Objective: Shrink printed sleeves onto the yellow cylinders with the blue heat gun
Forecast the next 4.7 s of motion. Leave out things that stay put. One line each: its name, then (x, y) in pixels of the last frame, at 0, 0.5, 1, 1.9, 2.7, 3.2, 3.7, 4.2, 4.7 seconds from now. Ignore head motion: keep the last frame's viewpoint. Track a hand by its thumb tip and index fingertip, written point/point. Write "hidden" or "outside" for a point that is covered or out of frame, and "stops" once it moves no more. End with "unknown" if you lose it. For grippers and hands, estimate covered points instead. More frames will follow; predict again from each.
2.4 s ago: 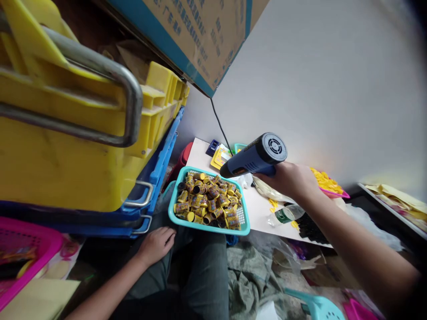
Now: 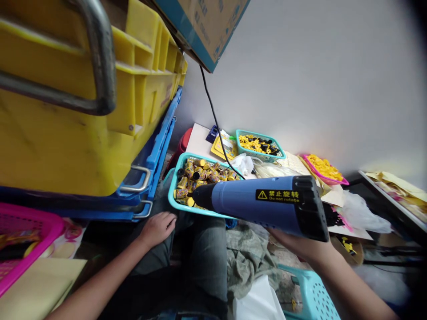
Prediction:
blue heat gun: hidden (248, 186) (240, 187) (236, 189) (233, 192) (233, 187) (233, 185) (233, 185) (233, 179)

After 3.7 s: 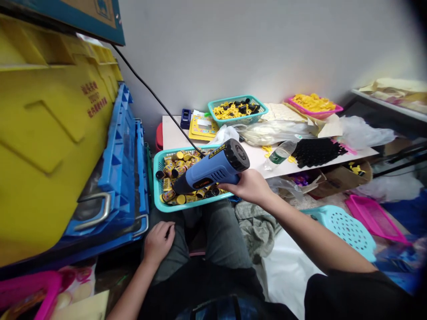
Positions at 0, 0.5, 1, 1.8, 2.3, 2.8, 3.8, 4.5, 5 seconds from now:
blue heat gun: (213, 167) (213, 167) (209, 161) (243, 178) (244, 168) (274, 161) (280, 193) (253, 235) (250, 235)
left hand: (172, 227)/(175, 226) (172, 227)/(175, 226) (172, 227)/(174, 226) (172, 227)/(175, 226) (169, 226)/(172, 223) (160, 201)/(155, 195) stops
right hand: (218, 186)/(228, 178) (217, 188)/(226, 177) (212, 181)/(225, 173) (249, 194)/(259, 189) (253, 191)/(270, 180) (281, 187)/(301, 174) (305, 190)/(312, 201) (275, 219)/(258, 207) (271, 223)/(257, 207)

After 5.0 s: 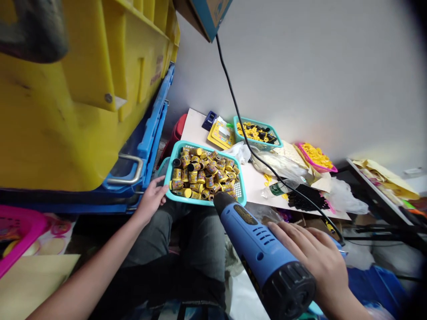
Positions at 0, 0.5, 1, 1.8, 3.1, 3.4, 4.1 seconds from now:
blue heat gun: (258, 247) (256, 223) (263, 183) (298, 201) (307, 204) (305, 207) (300, 215)
teal basket of sleeved yellow cylinders: (205, 175) (203, 174) (210, 176) (221, 181) (215, 189) (202, 185) (194, 186)
left hand: (170, 185)/(166, 178) (170, 185)/(166, 178) (171, 183)/(166, 179) (185, 200)/(187, 207) (186, 216)/(185, 225) (183, 221)/(184, 229) (181, 230)/(178, 235)
right hand: (283, 243)/(271, 225) (278, 218)/(269, 205) (290, 194)/(288, 198) (326, 215)/(330, 224) (320, 218)/(324, 214) unknown

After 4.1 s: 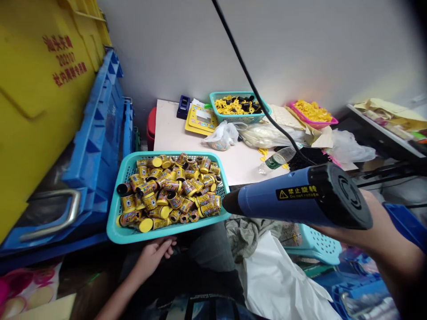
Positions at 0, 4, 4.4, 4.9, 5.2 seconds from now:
blue heat gun: (295, 197) hidden hidden (246, 130) (218, 119)
left hand: (174, 240)/(175, 243) (124, 226)/(126, 209) (123, 228)/(127, 211) (121, 228)/(114, 211) (120, 228)/(119, 212)

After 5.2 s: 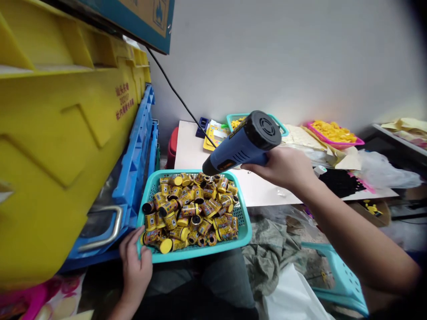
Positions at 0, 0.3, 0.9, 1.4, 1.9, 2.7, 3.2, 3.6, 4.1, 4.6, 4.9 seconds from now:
blue heat gun: (242, 145) (235, 137) (224, 138) (193, 131) (181, 133) (197, 148) (241, 141) (239, 138) (234, 138) stops
left hand: (144, 244)/(144, 227) (143, 245)/(146, 229) (142, 245)/(148, 230) (142, 246)/(148, 230) (141, 246)/(147, 231) (139, 246)/(148, 232) stops
right hand: (244, 165)/(260, 158) (238, 158)/(252, 150) (227, 158)/(243, 150) (200, 154)/(215, 141) (187, 159)/(203, 140) (203, 171)/(218, 155) (243, 164)/(262, 152) (243, 162)/(258, 148) (237, 157)/(251, 148) stops

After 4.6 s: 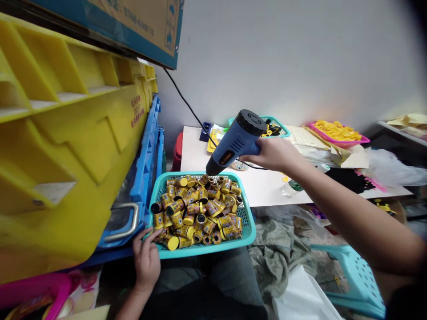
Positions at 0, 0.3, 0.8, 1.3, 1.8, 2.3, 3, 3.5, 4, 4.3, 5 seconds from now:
blue heat gun: (235, 142) (235, 142) (231, 144) (234, 145) (228, 146) (226, 148) (224, 148) (234, 145) (262, 141) (253, 143) (248, 144)
right hand: (240, 158)/(251, 150) (239, 157)/(250, 150) (236, 158)/(248, 151) (238, 159)/(251, 152) (232, 161)/(246, 154) (229, 165)/(244, 157) (228, 165)/(242, 157) (240, 164)/(253, 153) (265, 160)/(280, 152) (258, 160)/(271, 151) (252, 161)/(267, 152)

